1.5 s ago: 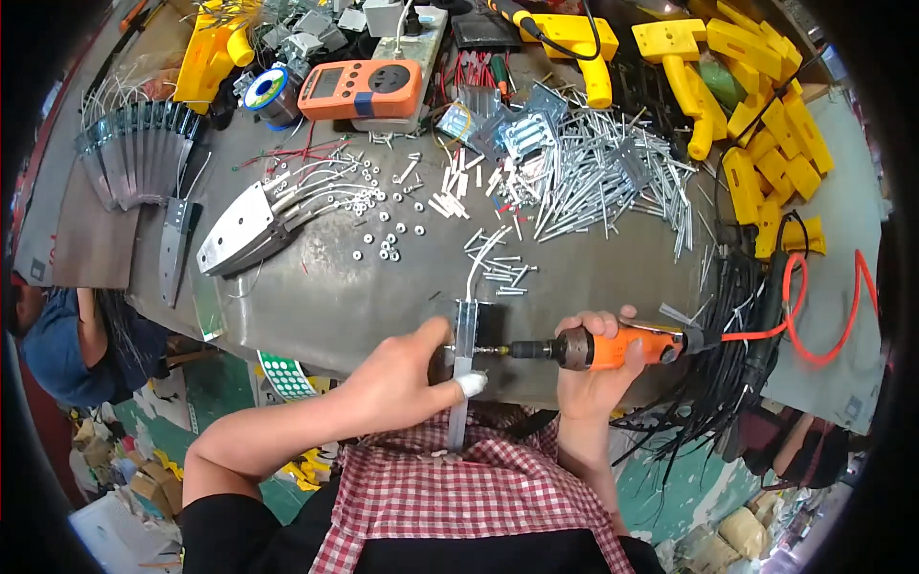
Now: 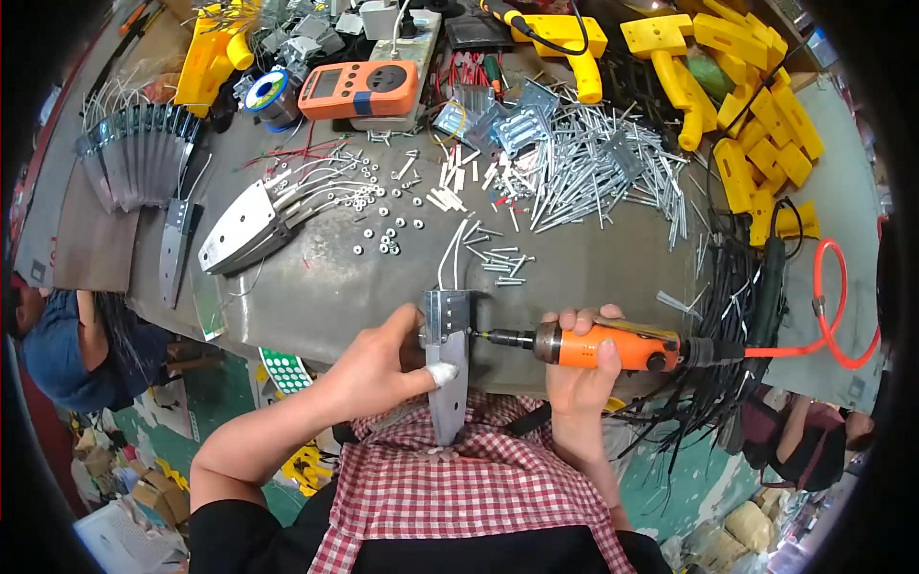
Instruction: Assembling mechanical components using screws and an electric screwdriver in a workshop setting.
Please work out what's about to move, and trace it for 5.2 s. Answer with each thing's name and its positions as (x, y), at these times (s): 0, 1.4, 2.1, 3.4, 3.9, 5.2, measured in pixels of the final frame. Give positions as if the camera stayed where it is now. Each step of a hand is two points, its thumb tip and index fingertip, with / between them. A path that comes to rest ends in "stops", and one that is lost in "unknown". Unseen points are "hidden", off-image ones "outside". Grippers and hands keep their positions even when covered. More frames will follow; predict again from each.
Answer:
orange electric screwdriver: (596, 347) (608, 349) (607, 348) (606, 348) (601, 344) (711, 266)
tapered metal heating plate with bracket and wires: (448, 366) (466, 305) (458, 307) (469, 305) (467, 305) (475, 335)
left hand: (448, 371)/(423, 332) (382, 260)/(401, 240) (431, 357)/(426, 346) (446, 365)/(446, 340) (452, 370)/(446, 342) (442, 312)/(464, 294)
right hand: (612, 345)/(609, 306) (643, 349)/(637, 310) (637, 348)/(630, 310) (641, 344)/(631, 309) (637, 345)/(630, 320) (715, 254)/(712, 252)

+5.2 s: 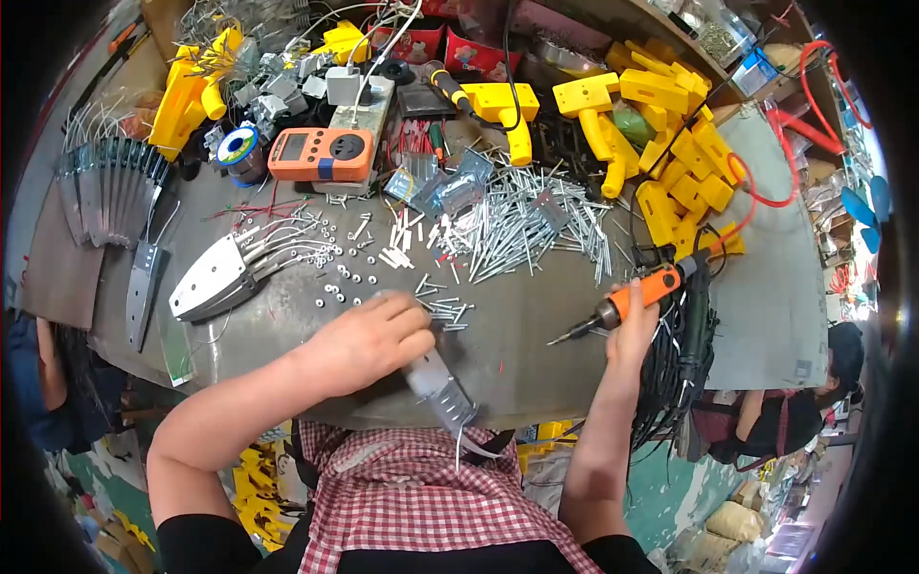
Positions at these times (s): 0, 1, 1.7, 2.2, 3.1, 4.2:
orange electric screwdriver: (636, 296) (631, 272) stops
tapered metal heating plate with bracket and wires: (429, 376) (134, 292) stops
tapered metal heating plate with wires: (208, 277) (221, 276) (410, 417) (376, 394) (406, 388) (418, 356)
ribbed square metal bracket: hidden (480, 367) (437, 365) (381, 339) (430, 371) (419, 304)
left hand: (398, 358)/(417, 341) (228, 296)/(218, 245) (433, 418)/(443, 386) (363, 356)/(394, 359) (396, 405)/(407, 376) (437, 366)/(421, 305)
right hand: (640, 285)/(637, 284) (508, 366)/(503, 359) (455, 358)/(462, 348) (459, 332)/(445, 314) (426, 393)/(438, 365) (424, 376)/(434, 316)

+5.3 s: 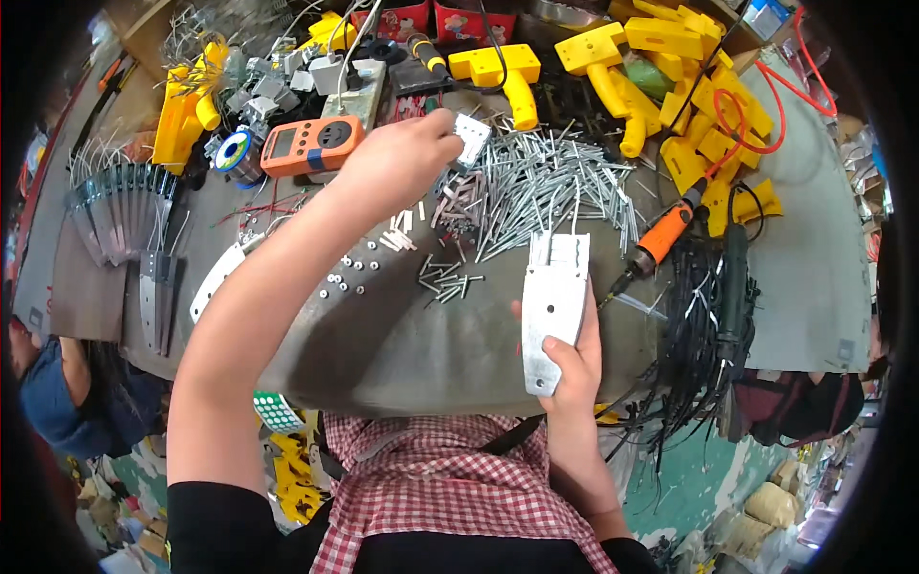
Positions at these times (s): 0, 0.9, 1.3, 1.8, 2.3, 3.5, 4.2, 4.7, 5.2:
orange electric screwdriver: (662, 235) (662, 235) (662, 235) (664, 238) (622, 329) (575, 352) (568, 351) stops
tapered metal heating plate with wires: (553, 313) (456, 395) (454, 384) (436, 391) (435, 393) stops
ribbed square metal bracket: (468, 139) (431, 347) (440, 328) (428, 342) (431, 348) (425, 349) stops
left hand: (425, 173)/(448, 158) (415, 343)/(418, 316) (425, 344)/(402, 314) (438, 381)/(413, 368) (441, 384)/(416, 364) (432, 392)/(409, 369) (352, 333)/(351, 316) (324, 308)/(330, 288) (340, 363)/(350, 345)
right hand: (549, 343)/(573, 273) (472, 425)/(461, 346) (453, 423)/(465, 341) (642, 250)/(675, 230) (624, 325)/(616, 272) (607, 345)/(596, 310) (595, 344)/(584, 310) (595, 343)/(585, 307) unknown

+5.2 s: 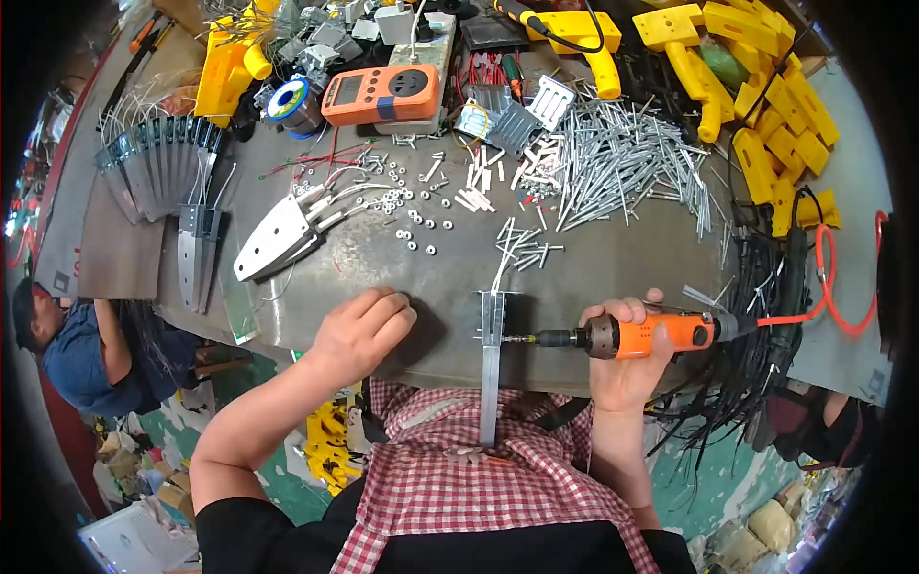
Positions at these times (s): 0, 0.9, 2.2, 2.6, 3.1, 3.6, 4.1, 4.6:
orange electric screwdriver: (638, 335) (639, 334) (637, 329) (635, 331) (627, 321) (653, 334) (630, 327) (665, 354)
tapered metal heating plate with wires: (490, 367) (493, 367) (491, 367) (494, 368) (490, 365) (479, 367) (476, 353) (524, 365)
ribbed square metal bracket: (500, 318) (500, 317) (497, 318) (498, 319) (494, 319) (479, 319) (475, 309) hidden
ribbed square metal bracket: (487, 317) (486, 317) (486, 318) (488, 318) (482, 319) (495, 337) (509, 359) (526, 383)
left hand: (396, 328)/(409, 310) (467, 349)/(456, 334) (454, 352)/(459, 345) (482, 365)/(469, 330) (489, 374)/(468, 344) (481, 371)/(458, 342) (480, 382)/(449, 341) (485, 377)/(496, 326)

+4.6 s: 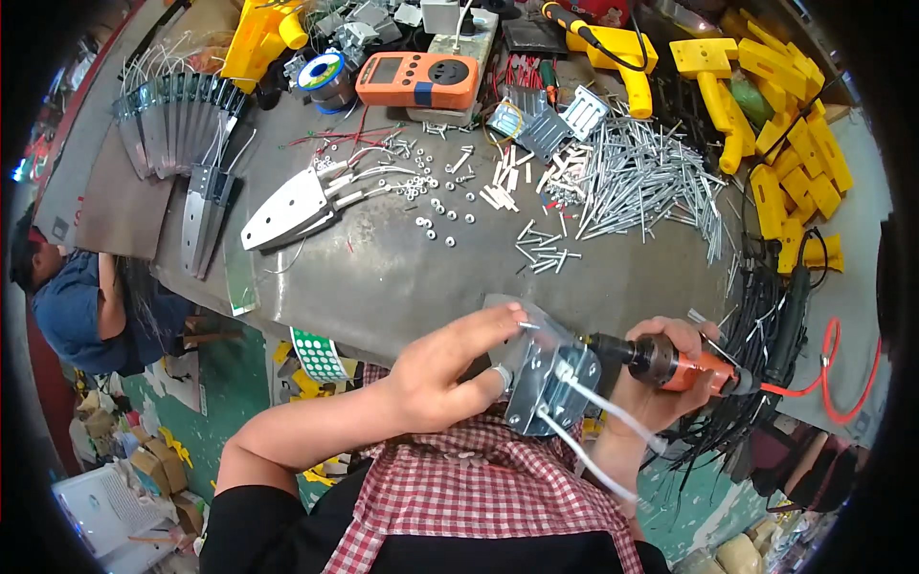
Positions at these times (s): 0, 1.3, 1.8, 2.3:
orange electric screwdriver: (678, 367) (644, 361) stops
tapered metal heating plate with wires: (534, 366) (511, 307) stops
ribbed square metal bracket: (534, 385) (493, 365) stops
left hand: (492, 375)/(512, 324) (428, 313)/(450, 289) (424, 311)/(446, 290) (474, 353)/(467, 334)
right hand: (713, 380)/(716, 330) (670, 364)/(663, 321) stops

